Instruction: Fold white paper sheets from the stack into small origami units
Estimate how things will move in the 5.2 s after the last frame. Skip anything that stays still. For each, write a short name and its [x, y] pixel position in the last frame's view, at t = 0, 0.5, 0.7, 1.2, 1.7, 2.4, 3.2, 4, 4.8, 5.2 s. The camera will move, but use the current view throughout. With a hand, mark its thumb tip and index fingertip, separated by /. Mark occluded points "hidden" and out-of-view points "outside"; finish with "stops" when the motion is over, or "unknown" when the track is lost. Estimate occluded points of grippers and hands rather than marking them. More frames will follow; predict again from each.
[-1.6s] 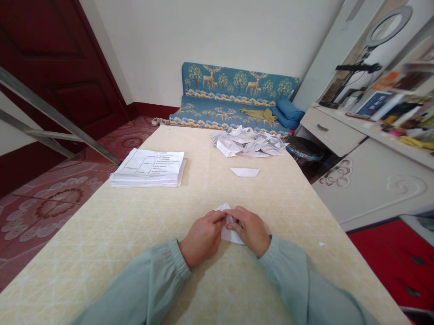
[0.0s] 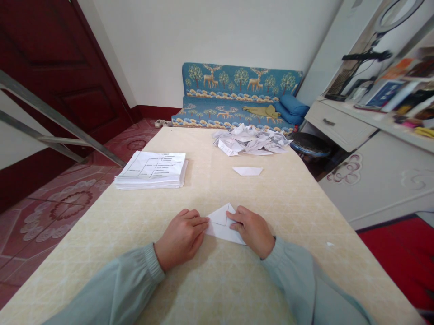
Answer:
left hand: [206, 232]/[211, 229] [220, 230]/[228, 223] [219, 235]/[227, 224] [218, 245]/[222, 225] [217, 243]/[224, 227] [209, 232]/[221, 228] [213, 226]/[211, 226] [212, 223]/[210, 221] [213, 225]/[209, 215] [213, 225]/[209, 217]
right hand: [231, 224]/[226, 219] [235, 223]/[233, 208] [233, 223]/[230, 210] [231, 220]/[224, 215] [229, 238]/[224, 229] [236, 233]/[227, 227] [232, 223]/[235, 228] [233, 221]/[235, 222] [235, 223]/[235, 214] [235, 225]/[236, 217]

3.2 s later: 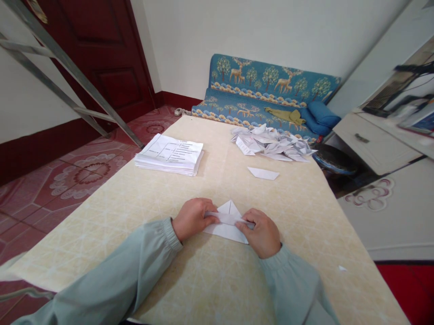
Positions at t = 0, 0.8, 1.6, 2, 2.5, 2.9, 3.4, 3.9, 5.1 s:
partly folded white origami paper: [227, 224] [228, 223] [228, 224] [229, 225] [228, 224] [223, 226] [221, 225] [221, 224] [233, 215]
left hand: [220, 220]/[217, 220] [219, 217]/[217, 215] [220, 219]/[218, 209] [220, 219]/[217, 210] [223, 219]/[223, 208] [230, 226]/[230, 218] [228, 221]/[229, 215] [228, 222]/[228, 216] [222, 214]/[220, 214]
right hand: [239, 221]/[241, 227] [240, 220]/[242, 222] [241, 222]/[243, 213] [241, 224]/[244, 217] [241, 218]/[244, 217] [235, 216]/[245, 204] [236, 212]/[235, 217] [243, 210]/[239, 222] [249, 213]/[250, 216]

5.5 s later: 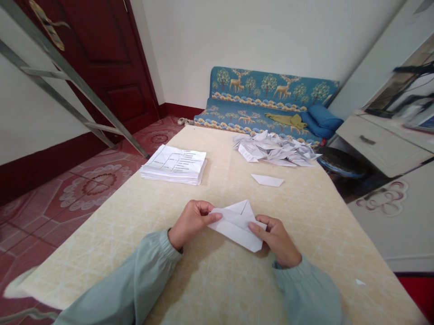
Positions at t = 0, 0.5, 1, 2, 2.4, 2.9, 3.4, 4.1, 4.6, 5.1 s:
partly folded white origami paper: [237, 227] [237, 225] [236, 224] [231, 214] [229, 215] [234, 223] [234, 213] [215, 247] [235, 219] [234, 213]
left hand: [223, 216]/[219, 220] [219, 208]/[216, 223] [221, 210]/[225, 213] [200, 189]/[218, 191] [215, 205]/[213, 202] [219, 212]/[219, 214] [227, 213]/[232, 216] [223, 222]/[233, 223] [227, 231]/[235, 213] [219, 217]/[230, 215]
right hand: [250, 225]/[251, 232] [250, 222]/[246, 225] [252, 220]/[251, 206] [251, 234]/[244, 213] [254, 224]/[241, 219] [252, 227]/[247, 229] [252, 229]/[242, 228] [249, 235]/[230, 232] [259, 228]/[245, 222] [249, 225]/[244, 225]

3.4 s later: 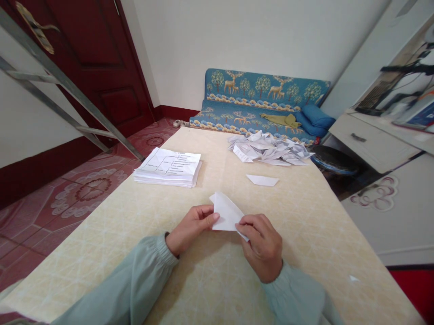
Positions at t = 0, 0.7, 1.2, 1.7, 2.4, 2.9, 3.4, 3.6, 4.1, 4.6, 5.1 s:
partly folded white origami paper: [227, 215] [209, 250] [230, 220] [229, 214] stops
left hand: [220, 214]/[225, 218] [217, 224]/[227, 225] [221, 233]/[229, 215] [214, 219]/[224, 217] [218, 211]/[219, 209] [220, 210]/[220, 208] [221, 211]/[220, 207] [221, 210]/[219, 207] [221, 208]/[219, 207] [220, 209]/[217, 207] [218, 208]/[213, 206]
right hand: [246, 230]/[236, 230] [243, 236]/[223, 234] [254, 228]/[240, 223] [244, 226]/[239, 226] [247, 216]/[249, 219] [247, 216]/[249, 220] [248, 220]/[254, 228] stops

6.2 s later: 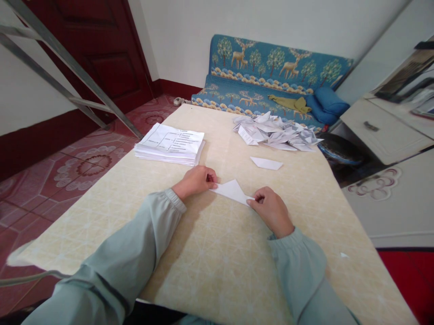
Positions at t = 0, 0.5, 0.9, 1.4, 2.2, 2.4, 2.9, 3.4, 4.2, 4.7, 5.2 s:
partly folded white origami paper: [232, 192] [233, 193] [234, 194] [234, 193] [231, 198] [234, 196] [235, 193] [234, 195] [232, 186] [241, 190] [239, 193]
left hand: [216, 186]/[214, 184] [214, 185]/[220, 189] [224, 191]/[222, 182] [223, 193]/[222, 186] [230, 206]/[231, 200] [238, 201]/[239, 197] [241, 196]/[243, 191] [241, 199]/[242, 196] [239, 188]/[238, 184] [231, 180]/[229, 166] [233, 188]/[236, 189]
right hand: [251, 200]/[255, 201] [253, 200]/[249, 201] [246, 200]/[249, 194] [245, 199]/[247, 200] [244, 198]/[249, 186] [255, 190]/[258, 180] [243, 195]/[242, 198] [252, 192]/[248, 206] [235, 200]/[233, 203] [254, 195]/[250, 194] [252, 197]/[248, 196]

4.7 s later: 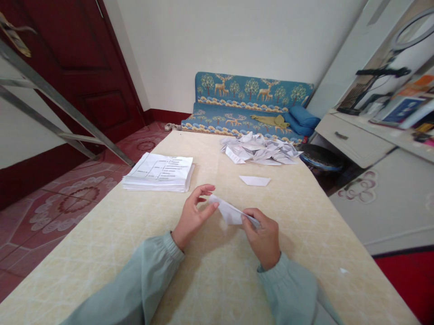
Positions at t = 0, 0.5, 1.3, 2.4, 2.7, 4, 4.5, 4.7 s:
partly folded white origami paper: [231, 213] [230, 217] [231, 218] [231, 215] [219, 200] [229, 214] [239, 210] [233, 216]
left hand: [219, 204]/[217, 190] [222, 213]/[226, 213] [228, 218]/[231, 220] [215, 210]/[218, 211] [206, 200]/[209, 202] [216, 211]/[218, 213] [207, 201]/[209, 202] [223, 214]/[224, 211]
right hand: [245, 217]/[241, 216] [243, 219]/[239, 218] [237, 219]/[234, 221] [248, 213]/[246, 215] [264, 209]/[261, 207] [244, 214]/[241, 216] [253, 212]/[250, 213] [243, 217]/[240, 219]

